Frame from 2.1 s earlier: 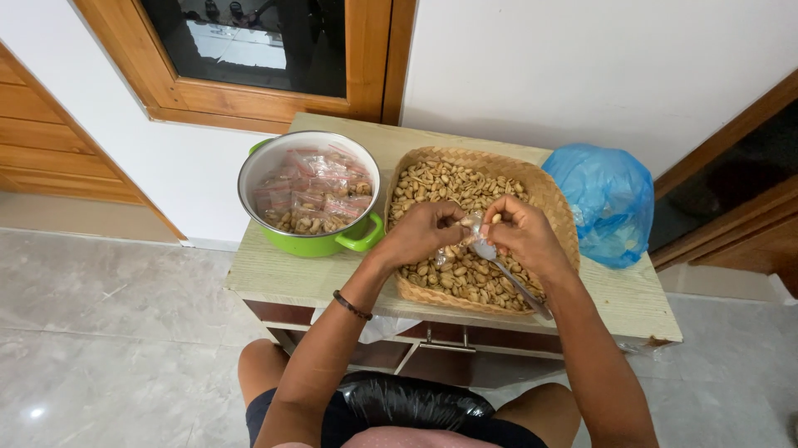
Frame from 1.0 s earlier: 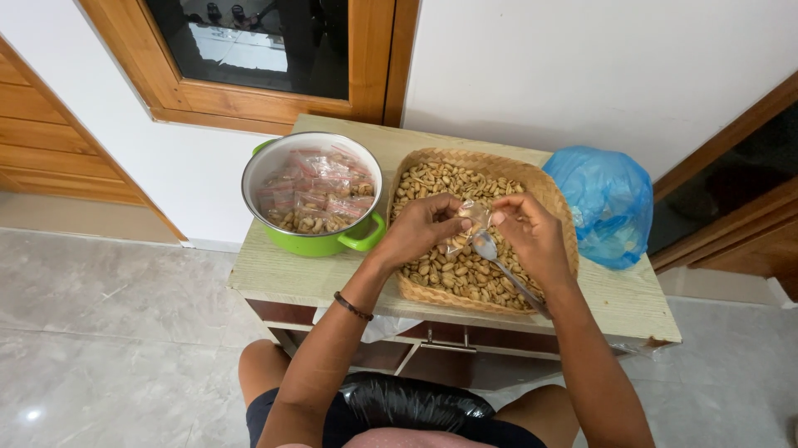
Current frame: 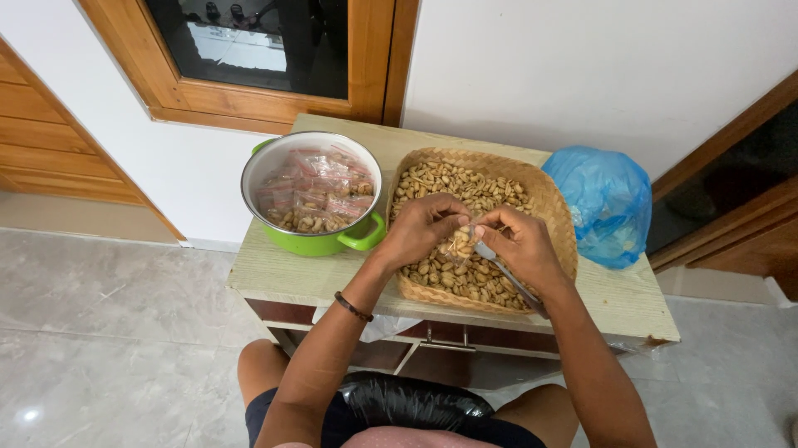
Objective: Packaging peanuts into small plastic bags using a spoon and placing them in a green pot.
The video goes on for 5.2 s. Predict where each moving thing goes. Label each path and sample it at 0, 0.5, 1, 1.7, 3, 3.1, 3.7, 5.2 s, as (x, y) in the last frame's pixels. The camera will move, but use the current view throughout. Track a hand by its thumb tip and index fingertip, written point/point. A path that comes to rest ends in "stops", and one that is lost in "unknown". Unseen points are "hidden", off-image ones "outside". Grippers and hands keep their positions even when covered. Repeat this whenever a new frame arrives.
small clear plastic bag: (459, 243) (463, 241) (472, 228) (476, 230) (481, 218) (481, 219) (471, 241) (340, 206)
left hand: (466, 217)/(472, 210) (468, 223)/(473, 216) (482, 239)/(484, 213) (477, 243)/(477, 223) (468, 228)/(475, 212) (467, 228)/(475, 211) (476, 234)/(483, 222) (341, 212)/(340, 211)
right hand: (479, 223)/(477, 223) (476, 226)/(475, 229) (488, 220)/(489, 221) (480, 224)/(483, 217) (501, 215)/(499, 215) (496, 213)/(494, 214) (484, 220)/(482, 226) (537, 248)/(531, 247)

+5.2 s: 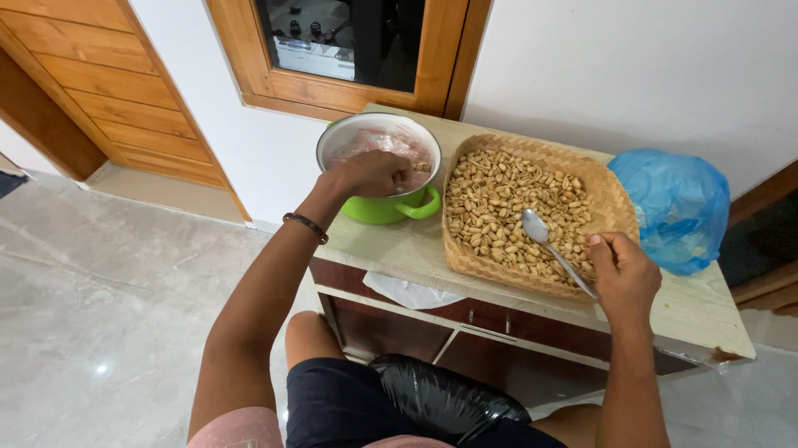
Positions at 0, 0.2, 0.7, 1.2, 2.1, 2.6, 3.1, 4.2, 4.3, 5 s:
small clear plastic bag: hidden hidden hidden hidden hidden (655, 235) (717, 222) (554, 157) (552, 154) (560, 173)
left hand: (403, 187)/(402, 187) (405, 188)/(399, 186) (401, 185)/(397, 187) (376, 188)/(380, 178) (391, 168)/(381, 171) (396, 171)/(384, 164) (396, 167)/(382, 162) (537, 149)/(538, 152) (537, 148)/(539, 150) (559, 183)/(549, 182)
right hand: (596, 238)/(590, 238) (597, 240)/(589, 241) (598, 237)/(589, 244) (599, 236)/(588, 244) (728, 236)/(731, 222) (648, 234)/(653, 229) (727, 233)/(735, 223) (578, 160)/(592, 133) (560, 163)/(562, 150) (575, 180)/(577, 166)

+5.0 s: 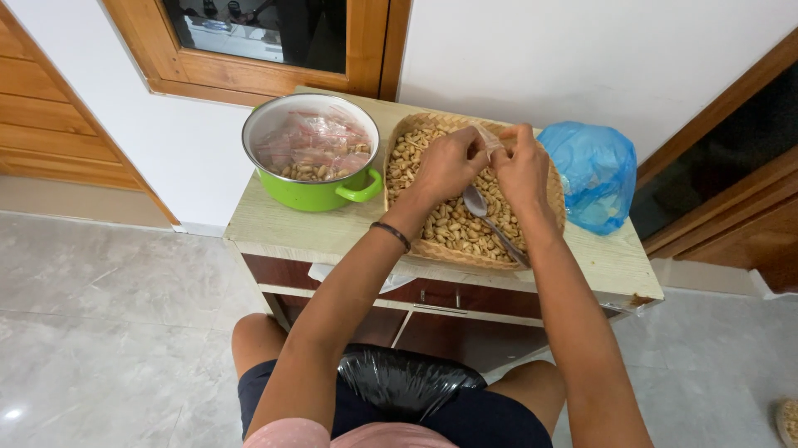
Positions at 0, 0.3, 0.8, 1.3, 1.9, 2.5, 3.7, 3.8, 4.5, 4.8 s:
metal spoon: (494, 228) (494, 228) (494, 228) (494, 228) (494, 228) (494, 228) (504, 233) (496, 234) (539, 219) (502, 214)
small clear plastic bag: (489, 143) (497, 148) (495, 153) (498, 157) (503, 152) (498, 155) (474, 138) (475, 138) (474, 141) (477, 146)
left hand: (489, 153)/(480, 153) (493, 176)/(506, 125) (494, 169)/(500, 133) (498, 172)/(498, 140) (498, 169)/(497, 136) (497, 170)/(499, 138) (490, 155)/(474, 126) (489, 155)/(474, 127) (488, 159)/(475, 124) (488, 164)/(477, 130)
right hand: (503, 150)/(504, 135) (500, 150)/(494, 149) (497, 149)/(490, 151) (501, 150)/(495, 153) (501, 153)/(507, 132) (503, 152)/(506, 132) (571, 225)/(562, 228) (564, 221)/(558, 224) (558, 194)/(552, 208) (510, 202)/(503, 212)

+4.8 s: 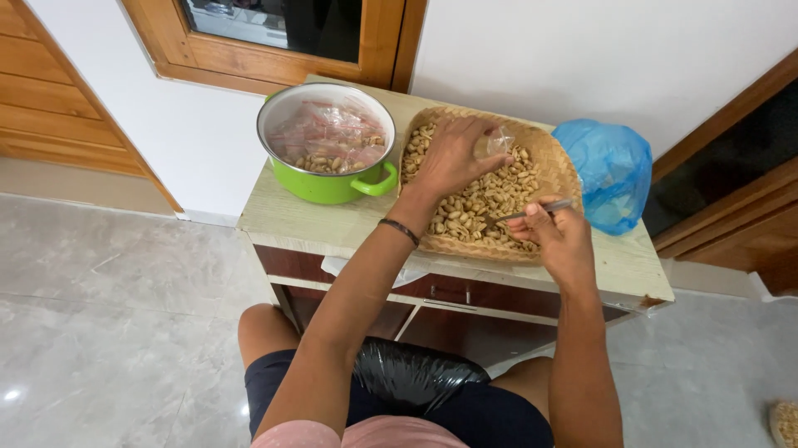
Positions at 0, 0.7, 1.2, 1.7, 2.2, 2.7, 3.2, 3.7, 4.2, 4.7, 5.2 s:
metal spoon: (524, 214) (587, 157) (576, 135) (536, 191) (581, 174) (577, 146) (540, 206) (522, 220) stops
small clear plastic bag: (497, 143) (500, 154) (497, 158) (497, 141) (493, 149) (496, 149) (493, 148) (499, 163) (509, 165) (502, 160) (500, 155)
left hand: (509, 163)/(498, 127) (510, 173)/(502, 147) (509, 178)/(501, 146) (515, 160)/(503, 131) (507, 162)/(493, 133) (506, 171)/(495, 143) (508, 163)/(499, 133) (511, 184)/(511, 153) (518, 193)/(513, 138) (516, 184)/(503, 163) (509, 176)/(500, 158)
right hand: (532, 202)/(523, 212) (625, 143)/(610, 150) (602, 116)/(591, 131) (565, 168)/(547, 185) (621, 156)/(603, 163) (612, 145)/(592, 146) (573, 190)/(562, 195) (507, 167)/(505, 165) (530, 163)/(523, 162) (512, 161)/(515, 163) (569, 206)/(569, 202)

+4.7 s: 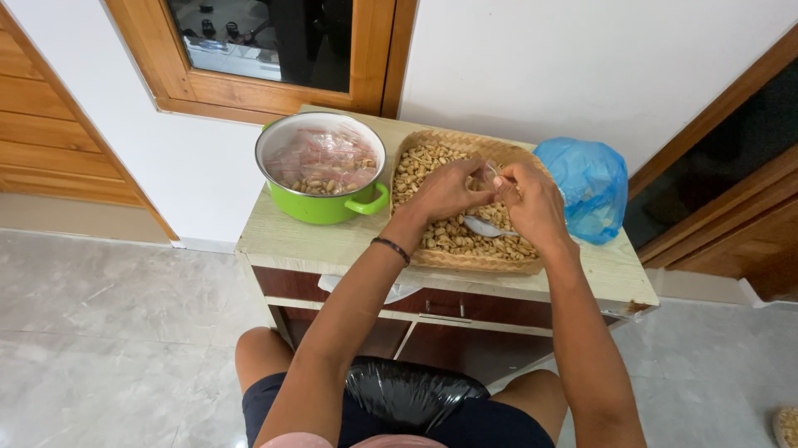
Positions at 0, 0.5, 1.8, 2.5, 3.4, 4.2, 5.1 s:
metal spoon: (506, 233) (506, 233) (508, 218) (547, 180) (504, 211) (501, 209) (519, 172)
small clear plastic bag: (486, 178) (484, 173) (474, 164) (475, 165) (466, 159) stops
left hand: (501, 199)/(487, 180) (494, 192)/(485, 176) (490, 178)/(481, 147) (489, 186)/(478, 140) (484, 168)/(468, 126) (482, 166)/(465, 126) (481, 178)/(469, 133)
right hand: (496, 178)/(499, 180) (552, 219)/(552, 215) (525, 205)/(520, 216) (563, 195)/(566, 200) (514, 219)/(515, 222) (524, 211)/(517, 215) (536, 189)/(534, 193)

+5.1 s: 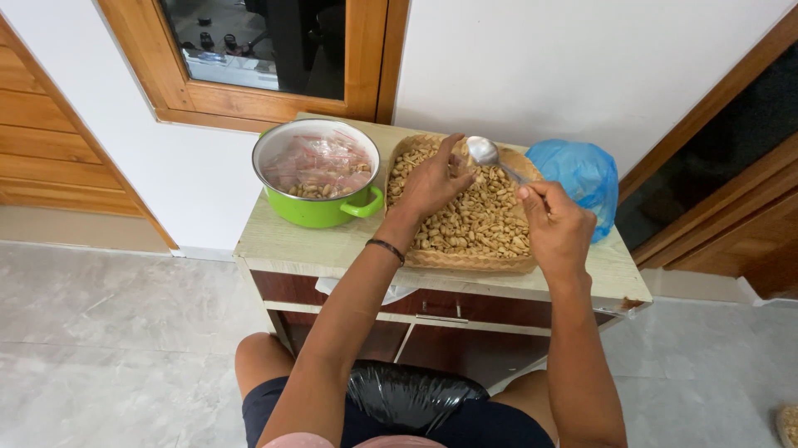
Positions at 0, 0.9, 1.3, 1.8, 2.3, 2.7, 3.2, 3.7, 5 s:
metal spoon: (509, 172) (474, 224) stops
small clear plastic bag: (460, 165) (467, 170) (467, 171) (477, 180) stops
left hand: (473, 180)/(461, 137) (483, 183)/(475, 137) (481, 185)/(475, 142) (479, 175)/(478, 172) (479, 173)/(480, 169) (480, 175)/(480, 168) (477, 172)/(478, 167) (481, 175)/(479, 164) (482, 178)/(486, 173)
right hand: (525, 188)/(524, 192) (499, 186)/(506, 181) (473, 177)/(474, 177) (497, 173)/(489, 173) (487, 177)/(485, 173) (492, 176)/(487, 175) (489, 176)/(488, 175) (496, 176)/(495, 174) (493, 178)/(489, 176)

